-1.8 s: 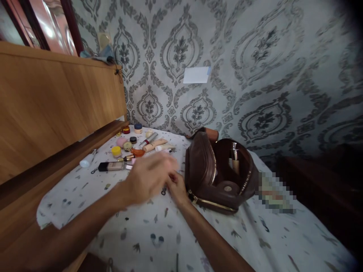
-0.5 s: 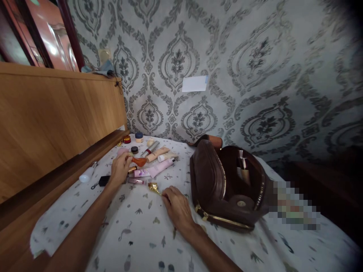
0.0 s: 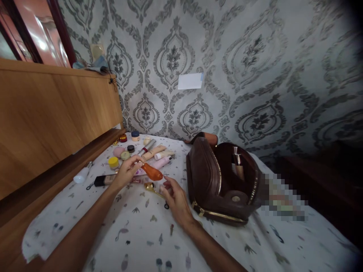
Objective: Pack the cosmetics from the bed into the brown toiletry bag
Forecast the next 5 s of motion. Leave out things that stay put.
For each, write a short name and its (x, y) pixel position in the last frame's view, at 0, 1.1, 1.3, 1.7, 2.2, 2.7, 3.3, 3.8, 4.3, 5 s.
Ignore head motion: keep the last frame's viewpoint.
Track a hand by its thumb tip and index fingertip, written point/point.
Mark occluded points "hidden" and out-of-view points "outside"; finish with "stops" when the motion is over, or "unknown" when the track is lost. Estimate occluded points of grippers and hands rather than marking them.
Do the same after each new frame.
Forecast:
orange bottle with gold cap: (152, 172) (159, 176) (160, 176) (162, 181) (179, 187) (259, 159) (238, 171) hidden hidden hidden
left hand: (142, 162)/(143, 163) (151, 167)/(150, 169) (151, 168)/(150, 169) (155, 173)/(154, 173) (175, 178)/(173, 180) (229, 215)/(231, 194) (227, 228)/(238, 212) (222, 229)/(234, 213) (223, 225)/(236, 214) (222, 226)/(235, 215)
right hand: (163, 187)/(162, 177) (164, 185)/(165, 177) (164, 184)/(167, 174) (163, 188)/(162, 177) (167, 183)/(168, 180) (257, 150)/(262, 149) (236, 167)/(238, 165) (232, 180)/(228, 179) unknown

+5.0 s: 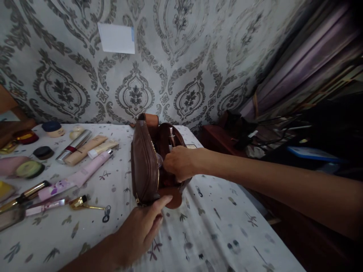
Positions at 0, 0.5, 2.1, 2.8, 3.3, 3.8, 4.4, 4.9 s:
black and gold cosmetic tube: (26, 196) (26, 196) (26, 196) (40, 186) (34, 189) (62, 182) (81, 202) (76, 193)
left hand: (159, 217)/(170, 198) (159, 215)/(171, 198) (101, 205)/(113, 196) (30, 186)/(33, 181) (24, 195)/(28, 194) (58, 188)/(64, 182) (83, 203)/(86, 197) (76, 191)/(74, 193)
right hand: (178, 178)/(172, 173) (178, 180)/(175, 177) (95, 264)/(93, 257) (87, 210)/(86, 215) (90, 207)/(82, 208) (90, 204)/(92, 187) (90, 207)/(85, 198) (98, 201)/(92, 193)

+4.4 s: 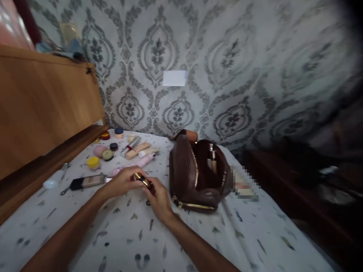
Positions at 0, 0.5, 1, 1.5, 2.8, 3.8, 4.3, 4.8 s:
black and gold cosmetic tube: (143, 181) (139, 175) (134, 181) stops
beige foundation bottle: (93, 181) (93, 181) (93, 181) (93, 181) (145, 180) (147, 180) (151, 175) (148, 177)
black square bottle cap: (77, 184) (77, 184) (77, 184) (77, 183) (127, 161) (140, 173) (149, 165) (150, 170)
left hand: (145, 181)/(145, 179) (138, 174)/(136, 176) (120, 171)/(121, 172) (83, 186)/(85, 180) (129, 154)/(130, 155) (145, 170)/(145, 165) (152, 182)/(154, 170) (151, 186)/(149, 174)
right hand: (145, 188)/(143, 181) (149, 187)/(146, 179) (147, 186)/(145, 181) (145, 186)/(144, 182) (141, 188)/(141, 187) (145, 186)/(144, 184) (153, 179)/(146, 184) (149, 181)/(150, 169)

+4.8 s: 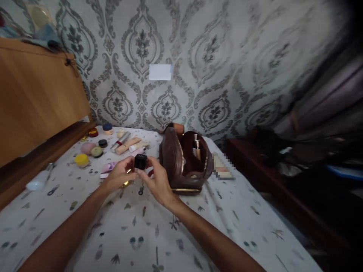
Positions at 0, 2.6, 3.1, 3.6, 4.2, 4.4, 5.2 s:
black square bottle cap: (141, 161) hidden hidden hidden (190, 159) stops
right hand: (140, 170)/(141, 160) (197, 157)/(191, 161) (195, 157)/(191, 160) (193, 160)/(187, 159) (194, 144)/(192, 147) (187, 150)/(192, 159) (137, 183)/(132, 182)

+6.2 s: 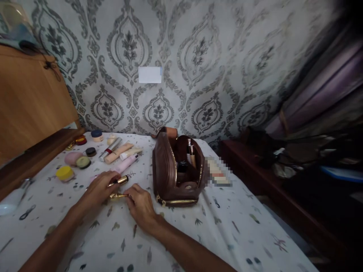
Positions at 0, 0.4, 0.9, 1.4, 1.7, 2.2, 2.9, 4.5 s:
gold cap with thin wand: (116, 196) (117, 193) (123, 182) (123, 180) (123, 179) (121, 178) (122, 175) (125, 174)
left hand: (121, 181)/(122, 181) (120, 177)/(121, 180) (122, 180)/(125, 177) (123, 180)/(123, 177) (121, 178)/(123, 172) (121, 176)/(123, 171) (119, 173)/(122, 169) (127, 178)/(121, 170)
right hand: (127, 197)/(121, 197) (130, 194)/(123, 195) (130, 190)/(126, 190) (131, 188)/(127, 191) (133, 185)/(131, 193) (134, 182)/(133, 191) (135, 183)/(135, 190) (137, 181)/(135, 189)

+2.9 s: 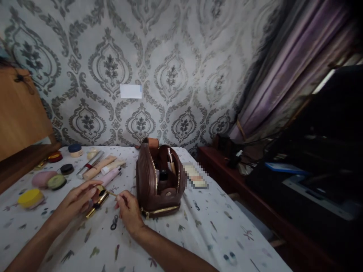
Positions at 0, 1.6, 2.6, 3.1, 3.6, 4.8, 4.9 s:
left hand: (99, 188)/(103, 184) (109, 192)/(102, 185) (104, 188)/(101, 184) (99, 184)/(100, 183) (101, 188)/(103, 180) (97, 185)/(93, 181) (99, 186)/(95, 182)
right hand: (117, 197)/(118, 204) (120, 194)/(117, 203) (120, 193)/(117, 202) (118, 194)/(116, 202) (118, 194)/(116, 201) (114, 203)/(112, 202) (114, 204)/(111, 204)

